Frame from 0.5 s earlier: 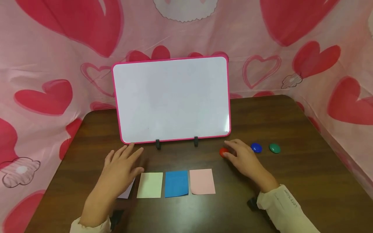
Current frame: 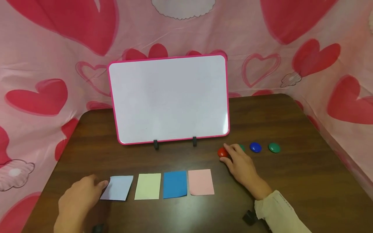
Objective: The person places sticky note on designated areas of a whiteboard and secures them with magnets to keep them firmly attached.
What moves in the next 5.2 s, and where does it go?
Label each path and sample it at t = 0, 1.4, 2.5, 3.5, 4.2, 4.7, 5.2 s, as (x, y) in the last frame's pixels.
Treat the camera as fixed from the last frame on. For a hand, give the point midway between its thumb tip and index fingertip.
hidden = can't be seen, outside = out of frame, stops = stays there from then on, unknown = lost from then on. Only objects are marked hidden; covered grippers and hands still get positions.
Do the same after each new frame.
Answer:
light blue sticky note: (118, 188) hidden (119, 191) (118, 188) (109, 170) (114, 150) (118, 134)

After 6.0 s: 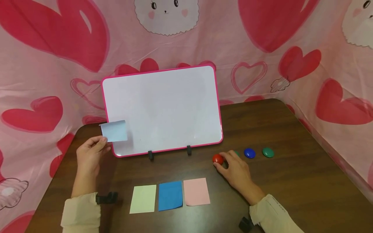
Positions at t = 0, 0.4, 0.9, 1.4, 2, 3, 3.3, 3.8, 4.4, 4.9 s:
light blue sticky note: (114, 131) (118, 126) (122, 121) (121, 117) (120, 113) stops
red round magnet: (218, 159) (218, 159) (218, 159) (218, 159) (218, 159) (218, 159) (218, 159) (217, 160) (215, 157) (186, 140)
left hand: (104, 137) (108, 132) (111, 127) (110, 123) (110, 120) stops
right hand: (218, 161) (218, 161) (218, 161) (217, 161) (217, 161) (217, 161) (217, 161) (217, 162) (214, 159) (185, 142)

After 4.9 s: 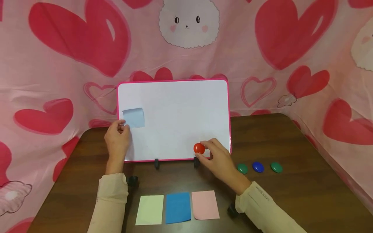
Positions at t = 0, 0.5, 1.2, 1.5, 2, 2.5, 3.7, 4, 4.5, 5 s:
red round magnet: (199, 149) (170, 130) (146, 118) (140, 113) stops
left hand: (122, 123) (122, 123) (123, 123) (122, 123) (123, 123) (122, 123) (124, 136) (135, 163) (143, 202) (143, 202)
right hand: (198, 151) (169, 132) (144, 120) (138, 115) (135, 111) (136, 111) (204, 140) (228, 154) (242, 169) (243, 171)

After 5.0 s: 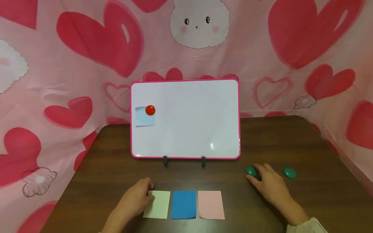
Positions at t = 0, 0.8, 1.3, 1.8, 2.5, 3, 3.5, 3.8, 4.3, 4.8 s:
pale green sticky note: (157, 205) (157, 204) (157, 204) (157, 203) (157, 189) (156, 165) (164, 147) (166, 138) (167, 127) (169, 122)
left hand: (151, 196) (150, 195) (149, 198) (147, 204) (147, 188) (145, 166) (153, 148) (155, 138) (156, 127) (157, 122)

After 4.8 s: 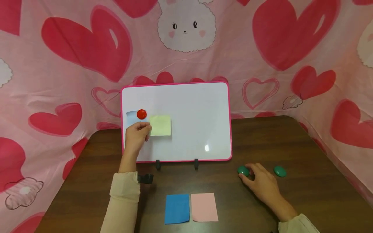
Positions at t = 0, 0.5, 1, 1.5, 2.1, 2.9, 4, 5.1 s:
pale green sticky note: (160, 126) (159, 120) stops
green round magnet: (243, 172) (243, 172) (243, 172) (243, 172) (243, 172) (243, 171) (220, 155) (176, 121)
left hand: (148, 126) (147, 120) (147, 118) (147, 117) (146, 117) (148, 118) stops
right hand: (244, 173) (244, 173) (244, 173) (244, 173) (243, 173) (243, 173) (219, 157) (174, 123)

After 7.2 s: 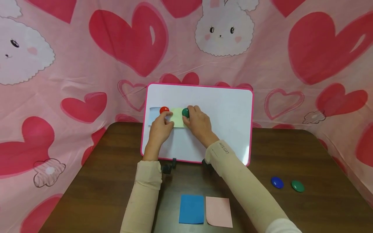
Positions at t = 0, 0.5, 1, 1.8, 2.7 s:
left hand: (172, 118) (171, 118) (172, 127) (186, 196) (190, 203)
right hand: (185, 113) (199, 113) (238, 146) (282, 176) (279, 185)

